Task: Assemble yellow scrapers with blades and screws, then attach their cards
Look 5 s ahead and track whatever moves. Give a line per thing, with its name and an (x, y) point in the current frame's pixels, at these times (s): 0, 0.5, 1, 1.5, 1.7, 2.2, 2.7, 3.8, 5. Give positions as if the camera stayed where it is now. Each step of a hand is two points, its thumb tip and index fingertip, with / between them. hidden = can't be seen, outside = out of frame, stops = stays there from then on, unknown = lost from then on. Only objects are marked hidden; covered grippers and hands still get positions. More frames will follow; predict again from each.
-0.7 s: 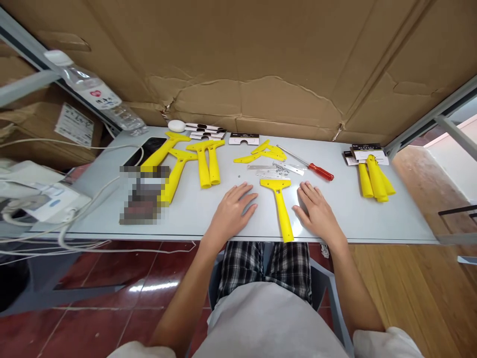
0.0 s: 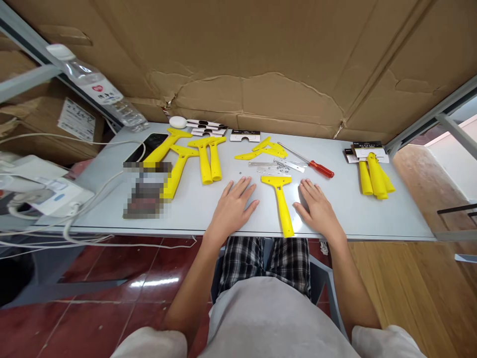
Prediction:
small metal screw: (240, 173) (240, 173) (240, 173) (240, 173) (240, 172) (240, 171) (248, 174) (258, 180) (261, 179)
left hand: (256, 200)/(257, 186) (256, 200)/(258, 186) (256, 200)/(257, 187) (255, 198)/(257, 187) (244, 185)/(247, 177) (237, 173)/(238, 174) (246, 175)/(248, 179) (254, 183)/(257, 180) (258, 186)/(262, 182)
right hand: (294, 203)/(297, 182) (295, 204)/(297, 182) (295, 204)/(297, 182) (295, 204)/(296, 183) (295, 204)/(296, 184) (295, 204)/(295, 185) (294, 204)/(295, 186) (299, 192)/(292, 185) (274, 190)/(269, 180)

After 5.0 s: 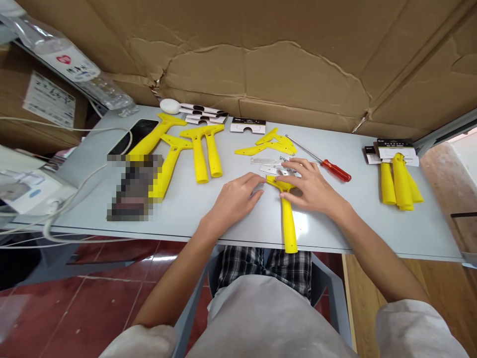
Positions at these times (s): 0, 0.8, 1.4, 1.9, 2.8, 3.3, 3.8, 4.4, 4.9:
left hand: (261, 189)/(266, 183) (262, 190)/(268, 182) (264, 189)/(272, 183) (263, 189)/(271, 180) (260, 199)/(265, 190) (259, 199)/(265, 189) (263, 197)/(266, 188) (264, 199)/(266, 188) (295, 201)/(282, 183)
right hand: (280, 194)/(275, 181) (276, 198)/(272, 184) (282, 195)/(282, 187) (283, 196)/(282, 187) (304, 207)/(302, 184) stops

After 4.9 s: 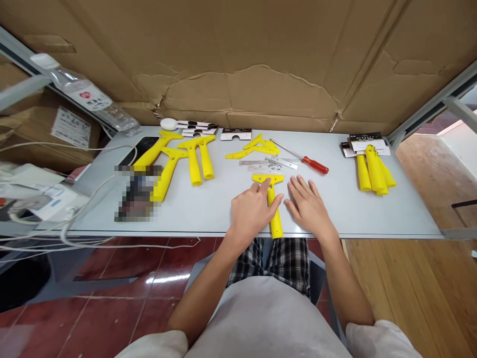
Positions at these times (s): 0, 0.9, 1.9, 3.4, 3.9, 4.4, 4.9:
yellow scraper: (272, 200) (265, 193) (259, 193) (243, 206) (246, 207) (241, 203) (236, 170)
left hand: (278, 194)/(266, 180) (267, 193)/(263, 174) (258, 197)/(262, 175) (256, 204)/(249, 204) (256, 207)/(251, 208) (254, 200)/(248, 200) (248, 171)/(241, 172)
right hand: (286, 200)/(286, 183) (285, 201)/(286, 184) (287, 201)/(286, 186) (262, 181)/(264, 185) (264, 183)/(264, 187) (273, 169)/(273, 170) (303, 164)/(304, 157)

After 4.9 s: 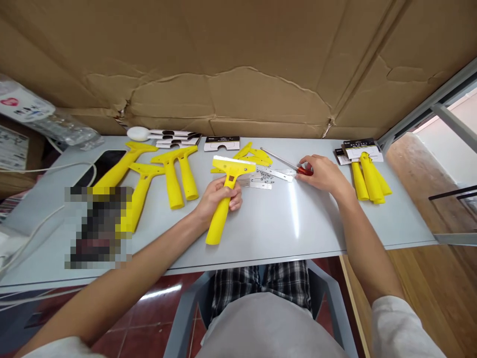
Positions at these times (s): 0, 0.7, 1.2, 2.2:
red-handled screwdriver: (297, 169) (317, 153) (321, 154) (310, 157)
right hand: (299, 175)/(300, 166) (331, 139)/(338, 138) (338, 136)/(346, 140) (325, 140)/(332, 146)

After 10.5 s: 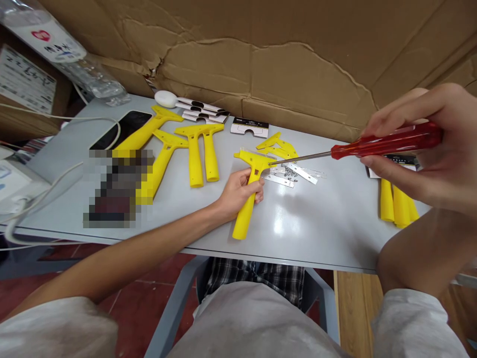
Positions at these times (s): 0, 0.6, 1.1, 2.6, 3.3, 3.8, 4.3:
right hand: (363, 163)/(379, 137) (364, 160)/(377, 129) (360, 157)/(374, 136) (359, 150)/(375, 135) (360, 155)/(364, 148) (357, 151)/(364, 146) (362, 164)/(368, 141)

